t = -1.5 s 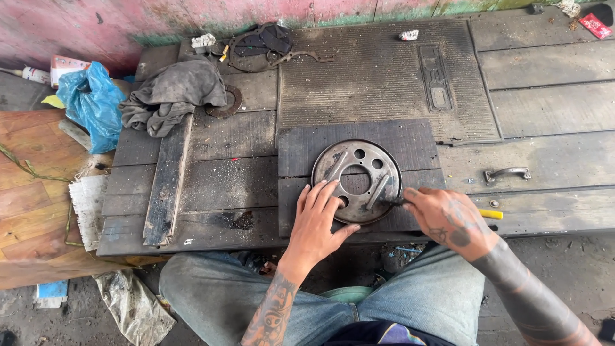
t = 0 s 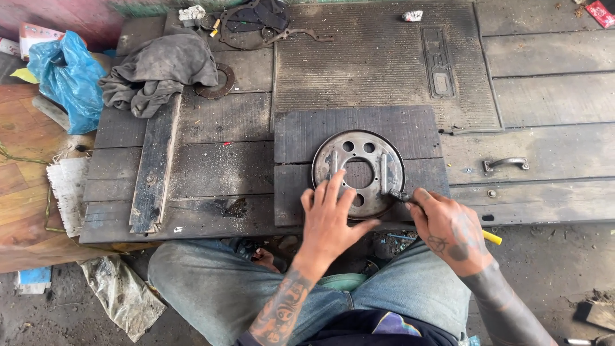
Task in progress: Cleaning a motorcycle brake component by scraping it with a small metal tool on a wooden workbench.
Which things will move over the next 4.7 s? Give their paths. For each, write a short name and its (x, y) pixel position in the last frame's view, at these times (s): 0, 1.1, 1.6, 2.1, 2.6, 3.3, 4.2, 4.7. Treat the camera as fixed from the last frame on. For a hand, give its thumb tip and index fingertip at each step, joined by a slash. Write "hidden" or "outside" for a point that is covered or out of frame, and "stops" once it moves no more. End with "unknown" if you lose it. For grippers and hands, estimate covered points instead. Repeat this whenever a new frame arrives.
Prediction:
round metal brake plate with holes: (357, 174) (351, 176) (351, 176) (351, 177) (351, 160) (352, 138) (327, 142) (314, 164)
small wire brush with yellow handle: (445, 216) (441, 206) (445, 228) (452, 212) (444, 216) (475, 217) (489, 224) (400, 186)
left hand: (376, 224)/(353, 194) (370, 222)/(344, 190) (370, 221)/(344, 190) (347, 217)/(340, 167) (344, 192)/(323, 156) (342, 140)/(319, 120) (312, 160)/(313, 133) (273, 159)/(289, 139)
right hand: (414, 209)/(419, 209) (412, 198)/(418, 197) (408, 221)/(418, 220) (430, 205)/(434, 206) (426, 210)/(426, 211) (461, 214)/(459, 213) (477, 222)/(476, 223) (375, 195)/(373, 190)

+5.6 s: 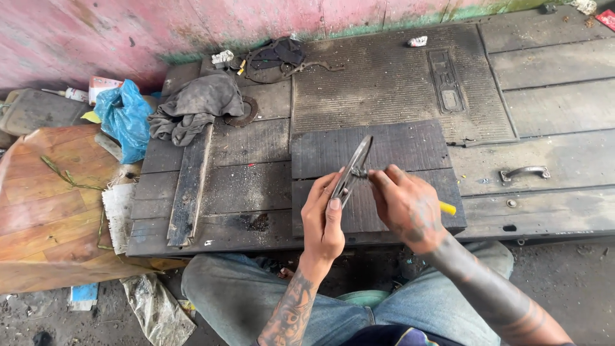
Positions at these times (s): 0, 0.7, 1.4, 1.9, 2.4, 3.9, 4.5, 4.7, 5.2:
round metal brake plate with holes: (350, 175) (351, 175) (348, 185) (354, 188) (357, 175) (371, 171) (354, 172) (327, 177) (281, 194)
small wire brush with yellow handle: (404, 191) (398, 194) (378, 214) (384, 227) (413, 172) (410, 183) (392, 218) (419, 211) (429, 171)
left hand: (330, 197)/(341, 168) (328, 206)/(333, 173) (322, 223)/(325, 190) (325, 228)/(330, 192) (333, 206)/(338, 176) (348, 199)/(354, 169) (326, 199)/(330, 170) (290, 203)/(295, 178) (241, 232)/(264, 220)
right hand: (375, 182)/(373, 180) (374, 186)/(376, 185) (355, 206)/(356, 206) (356, 202)/(360, 209) (376, 177)/(376, 181) (380, 181)/(383, 178) (371, 214)/(374, 214) (398, 207)/(399, 200) (405, 165)/(396, 156)

